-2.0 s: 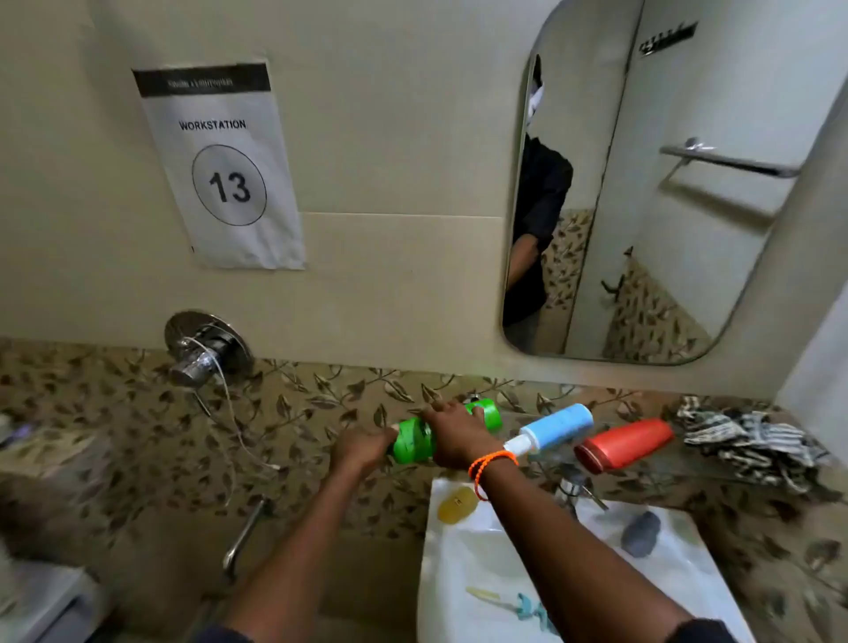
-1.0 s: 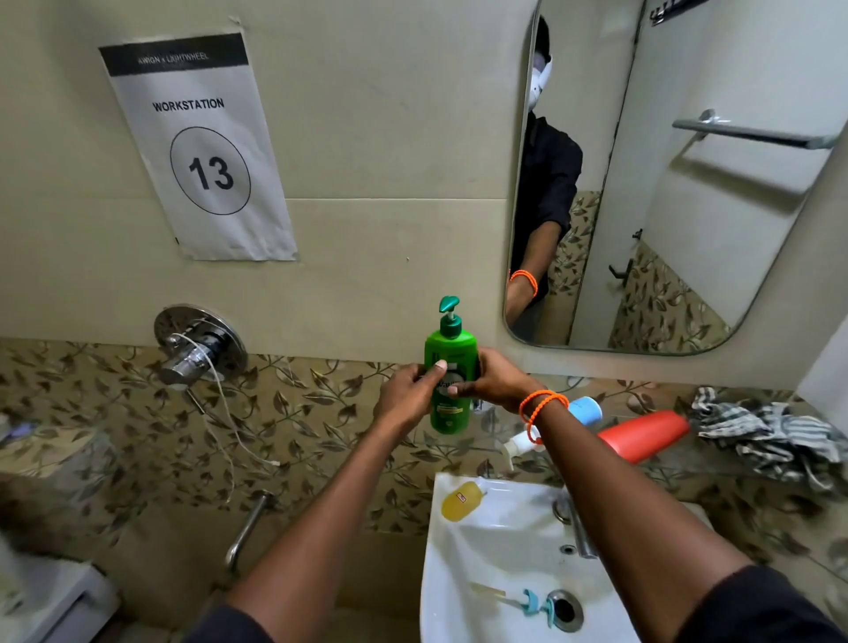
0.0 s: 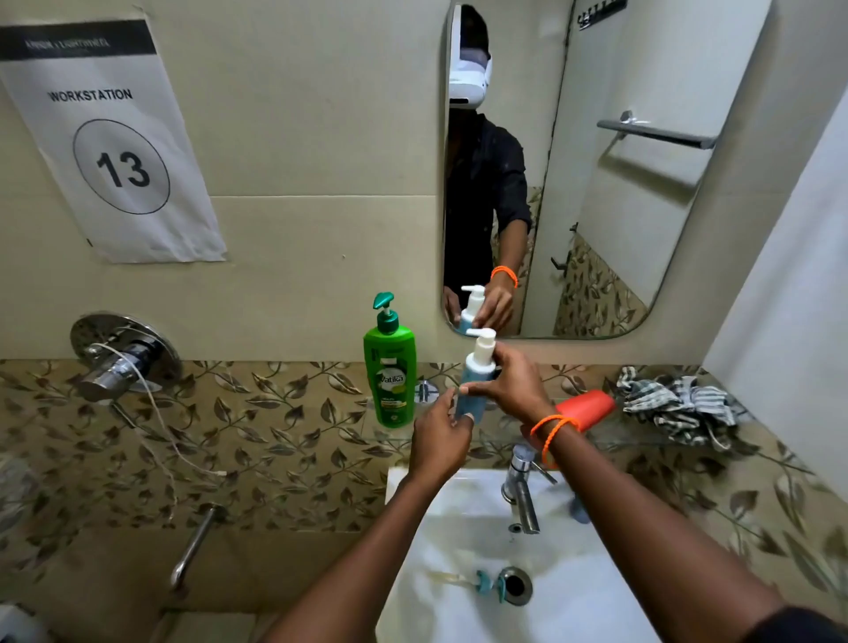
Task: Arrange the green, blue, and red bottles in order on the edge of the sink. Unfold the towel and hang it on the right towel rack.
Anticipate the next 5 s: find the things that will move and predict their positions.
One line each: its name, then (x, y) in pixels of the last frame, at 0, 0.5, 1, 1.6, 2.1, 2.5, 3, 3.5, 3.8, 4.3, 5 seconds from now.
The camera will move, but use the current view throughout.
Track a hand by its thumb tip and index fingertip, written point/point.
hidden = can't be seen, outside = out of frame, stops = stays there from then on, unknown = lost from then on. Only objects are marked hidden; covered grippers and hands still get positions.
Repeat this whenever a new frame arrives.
light blue bottle with white pump: (476, 381) (471, 383) (504, 376) stops
red shampoo bottle: (579, 411) (579, 411) (565, 419) (554, 379) stops
checkered towel: (678, 404) (678, 404) (678, 404) (678, 404) (666, 394) (647, 397) (636, 388) (812, 455) (836, 445) outside outside
left hand: (466, 415)/(462, 387) (464, 417)/(449, 393) (525, 451)/(532, 448) (544, 399)/(539, 365) (527, 401)/(504, 373) (611, 412)/(616, 400) (630, 378)/(617, 352) (740, 320)/(724, 316) outside outside outside
right hand: (460, 392)/(474, 357) (454, 407)/(470, 357) (578, 441)/(541, 407) (558, 376)/(556, 348) (642, 398)/(644, 358) (656, 399)/(656, 379) (657, 349)/(638, 343) (821, 335)/(773, 348) outside/(821, 310) outside unknown

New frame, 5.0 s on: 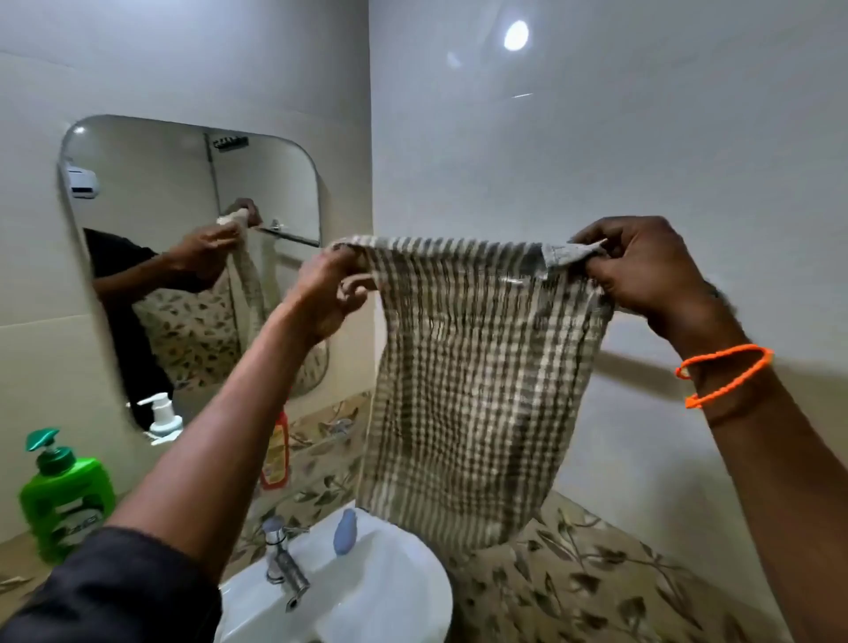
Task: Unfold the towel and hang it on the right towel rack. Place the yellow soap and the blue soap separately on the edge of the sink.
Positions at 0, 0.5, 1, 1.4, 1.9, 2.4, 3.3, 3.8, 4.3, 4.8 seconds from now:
checkered towel: (474, 384) (509, 377) (509, 366) (505, 354) (513, 351) (517, 352) hidden hidden hidden hidden
small yellow soap bottle: hidden hidden hidden hidden hidden hidden outside (175, 620) stops
left hand: (363, 259)/(371, 256) (488, 250)/(483, 247) (442, 289)/(440, 303) (469, 240)/(456, 253) (433, 250)/(418, 266) (401, 267)/(399, 291) outside/(154, 633) (179, 631)/(161, 622) outside/(157, 642) (351, 554)/(351, 546)
right hand: (582, 265)/(566, 254) (629, 248)/(610, 218) (588, 332)/(553, 306) (629, 280)/(617, 272) (558, 318)/(550, 286) (529, 272)/(525, 249) (208, 633)/(175, 620) (193, 620)/(179, 597) (204, 626)/(207, 590) (346, 543)/(334, 531)

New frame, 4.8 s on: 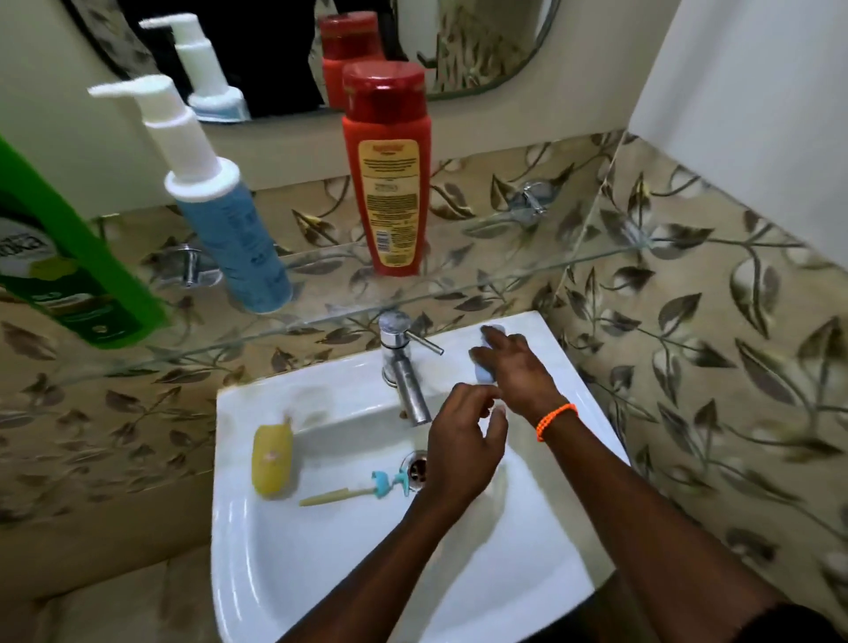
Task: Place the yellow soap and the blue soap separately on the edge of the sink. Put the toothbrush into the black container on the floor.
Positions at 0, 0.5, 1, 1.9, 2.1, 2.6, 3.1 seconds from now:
small yellow soap bottle: (272, 459) (272, 459) (436, 505) (291, 369) (294, 380) (303, 387) (303, 387)
small blue-grey soap bottle: (488, 358) (491, 338) stops
teal toothbrush-like pump with pale stem: (363, 489) (363, 489) (363, 489) (363, 489) (363, 489) (363, 489) (457, 499)
left hand: (498, 408)/(500, 397) (487, 368)/(480, 347) (435, 507)/(435, 491) (272, 404)/(265, 385) (277, 398)/(275, 384) (308, 450)/(308, 446) (435, 516)/(436, 509)
right hand: (489, 374)/(475, 352) (484, 357)/(486, 336) (478, 429)/(485, 418) (286, 401)/(285, 377) (300, 401)/(294, 390) (369, 456)/(359, 443) (482, 500)/(466, 497)

